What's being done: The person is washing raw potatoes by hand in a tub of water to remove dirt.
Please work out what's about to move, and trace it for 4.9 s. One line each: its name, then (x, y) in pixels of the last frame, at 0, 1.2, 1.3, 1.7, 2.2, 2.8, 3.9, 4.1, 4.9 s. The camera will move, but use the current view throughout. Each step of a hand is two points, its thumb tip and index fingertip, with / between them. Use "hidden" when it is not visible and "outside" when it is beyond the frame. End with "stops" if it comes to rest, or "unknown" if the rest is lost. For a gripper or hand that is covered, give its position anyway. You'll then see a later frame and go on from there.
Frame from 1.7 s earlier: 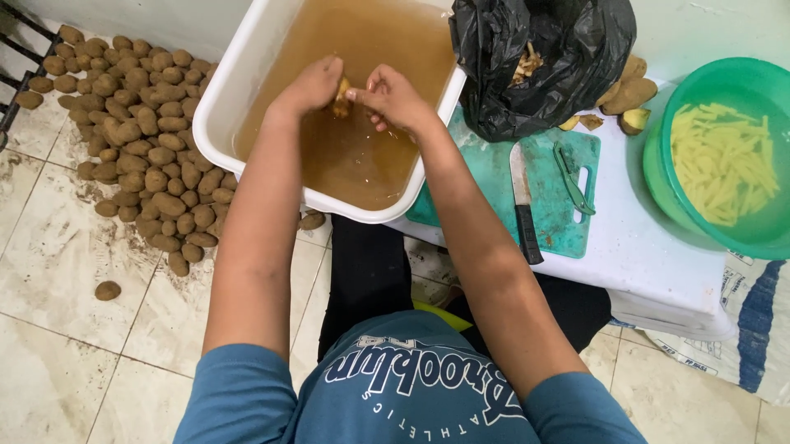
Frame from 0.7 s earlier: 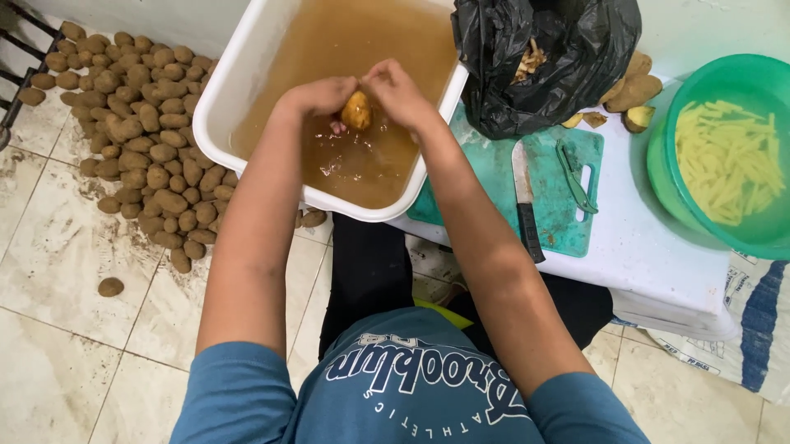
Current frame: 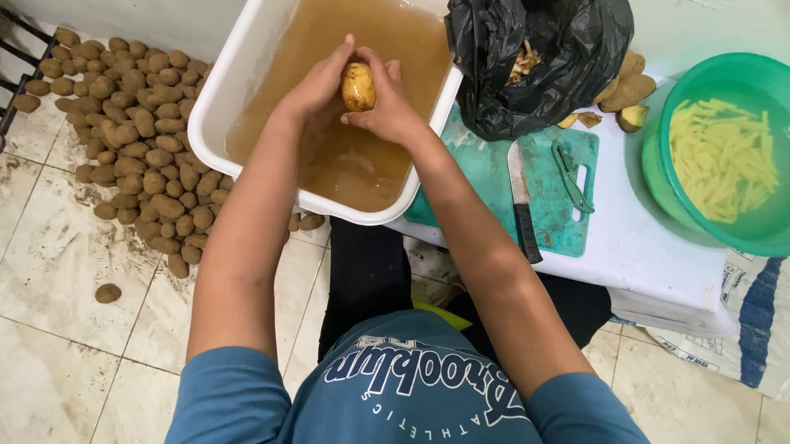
wet golden-brown potato: (358, 88) (373, 82) (376, 77) (377, 81) (367, 81) (382, 79) (389, 83) stops
left hand: (355, 36)/(379, 66) (374, 49)/(380, 69) (386, 83)/(380, 74) (373, 55)/(375, 75) (360, 29)/(367, 69) (394, 84)/(398, 61) (396, 74)/(393, 70) (389, 74)/(392, 70) (374, 89)/(391, 78)
right hand: (344, 119)/(356, 51) (386, 45)/(387, 38) (394, 43)/(378, 56) (389, 41)/(384, 55) (373, 52)/(378, 63) (401, 47)/(387, 63) (391, 52)/(389, 81) stops

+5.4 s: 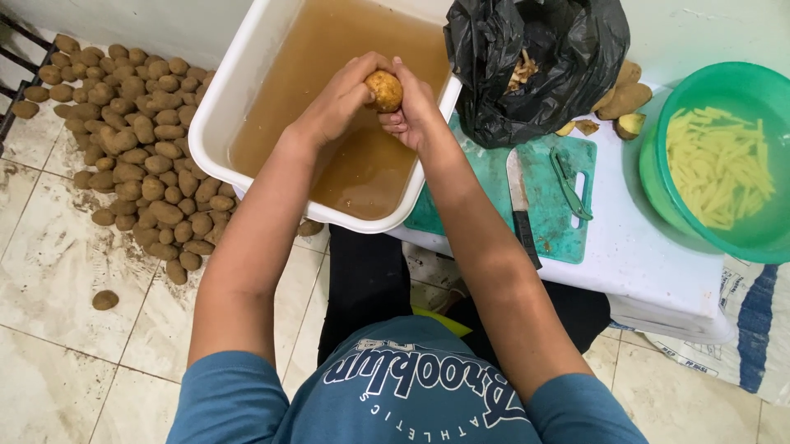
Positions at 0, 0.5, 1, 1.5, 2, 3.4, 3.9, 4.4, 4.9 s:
wet golden-brown potato: (383, 91) (385, 89) (373, 83) (371, 79) (373, 75) (372, 77) (379, 78) (368, 73) (360, 73)
left hand: (370, 91)/(391, 83) (381, 83)/(389, 84) (363, 41)/(361, 76) (361, 48)/(364, 75) (371, 95)/(373, 67) (367, 82)/(365, 78) (374, 69)/(364, 81) (352, 47)/(352, 73) (345, 44)/(344, 73)
right hand: (394, 56)/(393, 86) (393, 56)/(391, 86) (392, 45)/(343, 102) (383, 56)/(366, 55) (389, 54)/(375, 49) (384, 55)/(371, 52) (389, 55)/(371, 54) (356, 85)/(368, 47) (372, 65)/(366, 43)

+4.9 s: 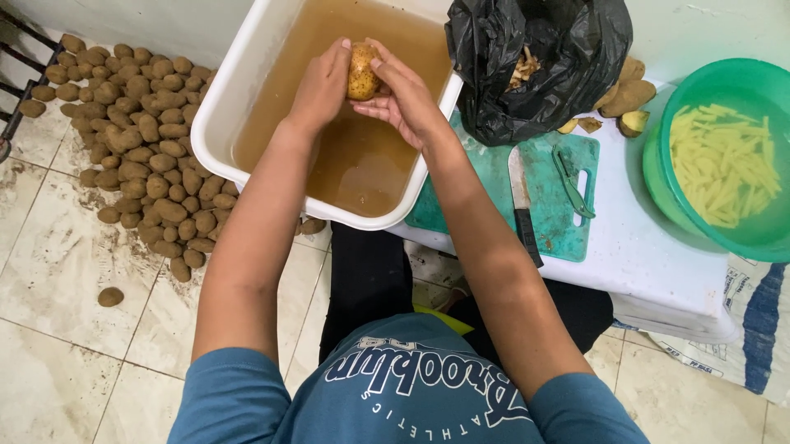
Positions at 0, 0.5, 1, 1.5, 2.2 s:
left hand: (347, 42)/(345, 71) (354, 40)/(361, 66) (349, 36)/(340, 70) (351, 37)/(343, 75) (355, 43)/(341, 77)
right hand: (373, 63)/(368, 41) (369, 73)/(364, 42) (368, 87)/(365, 47) stops

